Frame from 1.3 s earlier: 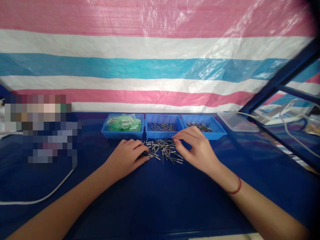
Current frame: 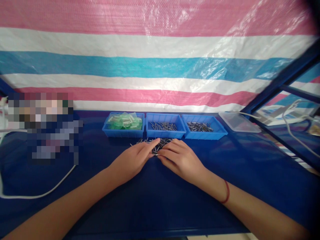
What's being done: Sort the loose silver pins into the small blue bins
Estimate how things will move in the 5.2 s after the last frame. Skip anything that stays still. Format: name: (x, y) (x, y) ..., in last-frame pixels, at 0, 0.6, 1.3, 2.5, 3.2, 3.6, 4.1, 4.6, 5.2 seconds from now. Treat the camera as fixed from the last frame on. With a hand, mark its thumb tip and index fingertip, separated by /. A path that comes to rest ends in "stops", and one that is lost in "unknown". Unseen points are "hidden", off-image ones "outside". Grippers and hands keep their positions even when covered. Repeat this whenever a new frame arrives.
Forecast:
silver pin: hidden hidden hidden (135, 154) (158, 154) (161, 154) (163, 146) (203, 121) hidden
left hand: (152, 156)/(159, 141) (153, 152)/(154, 151) (154, 153)/(155, 153) (132, 154)/(133, 155) (157, 158)/(157, 158) (157, 158)/(156, 158) (155, 156)/(154, 154) (143, 151)/(144, 150) (145, 153)/(143, 155)
right hand: (160, 158)/(157, 157) (161, 155)/(156, 156) (162, 155)/(159, 155) (193, 125)/(191, 125) (162, 156)/(163, 157) (165, 155)/(163, 156) (170, 147)/(168, 151) (206, 119)/(206, 118) (166, 150)/(165, 150)

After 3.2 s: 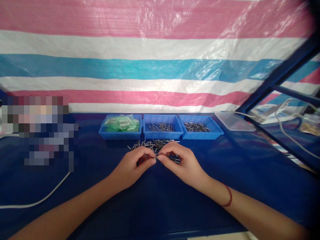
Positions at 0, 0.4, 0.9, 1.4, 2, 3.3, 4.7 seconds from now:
silver pin: (155, 157) (158, 156) (161, 148) (200, 121) hidden hidden hidden
left hand: (155, 160)/(155, 160) (155, 160)/(154, 160) (152, 159)/(152, 157) (141, 154)/(142, 152) (143, 156)/(141, 158) (153, 156)/(153, 156) (132, 151)/(134, 154)
right hand: (160, 158)/(161, 159) (163, 157)/(161, 158) (167, 149)/(166, 153) (203, 120)/(202, 119) (164, 152)/(162, 152) (159, 158)/(155, 159) (187, 128)/(186, 123)

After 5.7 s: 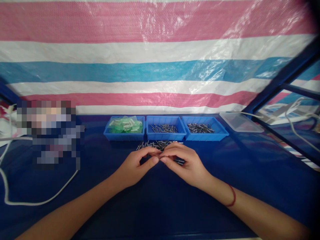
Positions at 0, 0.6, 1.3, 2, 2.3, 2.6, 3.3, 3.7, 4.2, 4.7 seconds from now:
silver pin: (159, 157) (160, 156) (177, 132) hidden hidden hidden hidden hidden hidden hidden
silver pin: hidden hidden hidden hidden hidden hidden (158, 157) (162, 156) (173, 141) hidden
left hand: (159, 159)/(161, 156) (158, 159)/(157, 160) (151, 154)/(152, 152) (150, 161)/(151, 154) (149, 154)/(150, 153) (150, 153)/(155, 149) (155, 157)/(156, 158) (154, 157)/(156, 157) (156, 160)/(158, 156) (160, 171)/(168, 166)
right hand: (164, 160)/(160, 159) (165, 159)/(160, 158) (184, 136)/(181, 139) (188, 131)/(187, 133) (173, 146)/(172, 147) (163, 158)/(160, 150) (161, 162)/(159, 162) (165, 158)/(162, 158) (177, 142)/(177, 144) (210, 118)/(212, 113)

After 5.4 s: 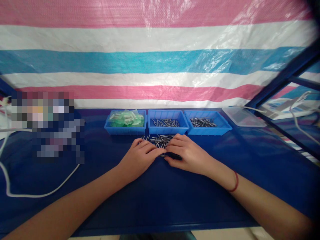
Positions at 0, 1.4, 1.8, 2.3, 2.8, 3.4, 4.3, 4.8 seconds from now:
silver pin: (164, 155) (162, 150) (161, 149) (219, 107) hidden hidden hidden hidden
silver pin: hidden hidden hidden hidden hidden (161, 151) (159, 148) (201, 113)
left hand: (158, 155)/(164, 153) (161, 154)/(161, 155) (160, 154)/(160, 152) (157, 158)/(160, 155) (155, 153)/(154, 153) (158, 151)/(159, 143) (156, 150)/(158, 150) (146, 146)/(150, 143)
right hand: (166, 158)/(167, 156) (167, 153)/(164, 152) (167, 152)/(164, 152) (223, 110)/(223, 113) (183, 133)/(182, 135) (162, 154)/(161, 159) (165, 151)/(160, 151) (208, 114)/(205, 118)

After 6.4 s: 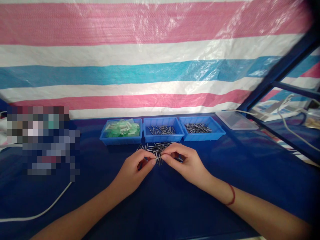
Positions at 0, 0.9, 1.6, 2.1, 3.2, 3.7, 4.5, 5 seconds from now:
silver pin: (158, 157) (158, 160) (210, 116) hidden hidden hidden hidden hidden
silver pin: hidden hidden hidden (157, 159) (158, 159) (174, 138) hidden hidden
left hand: (155, 161)/(156, 161) (156, 162)/(155, 162) (147, 163)/(149, 163) (153, 161)/(155, 160) (154, 162)/(155, 160) (150, 159)/(151, 156) (138, 155)/(139, 153) (142, 155)/(142, 158)
right hand: (163, 157)/(163, 158) (161, 162)/(160, 162) (214, 116)/(213, 117) (162, 163)/(159, 158) (163, 162)/(162, 163) (181, 138)/(180, 141) (196, 124)/(196, 125) (177, 140)/(177, 143)

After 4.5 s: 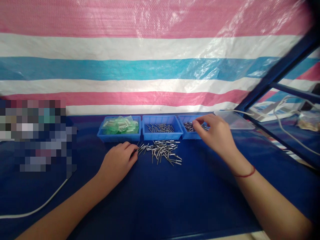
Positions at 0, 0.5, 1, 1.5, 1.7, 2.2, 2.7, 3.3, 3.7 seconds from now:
silver pin: hidden (142, 152) (156, 153) (158, 154) (157, 155) (204, 123) hidden hidden hidden
silver pin: hidden hidden (136, 145) (136, 145) (136, 145) (136, 145) (137, 148) (157, 160) (161, 159)
left hand: (136, 152)/(138, 151) (140, 153)/(140, 155) (153, 157)/(154, 158) (154, 158)/(155, 158) (153, 157)/(154, 157) (136, 150)/(135, 150) (134, 149)/(133, 153) (155, 162)/(155, 165) (160, 166)/(159, 169)
right hand: (195, 123)/(195, 123) (177, 138)/(176, 141) (161, 153)/(160, 153) (163, 155)/(162, 155) (162, 157)/(160, 159) (208, 121)/(209, 124) (190, 127)/(189, 129) (161, 159)/(162, 161) (165, 158)/(166, 162)

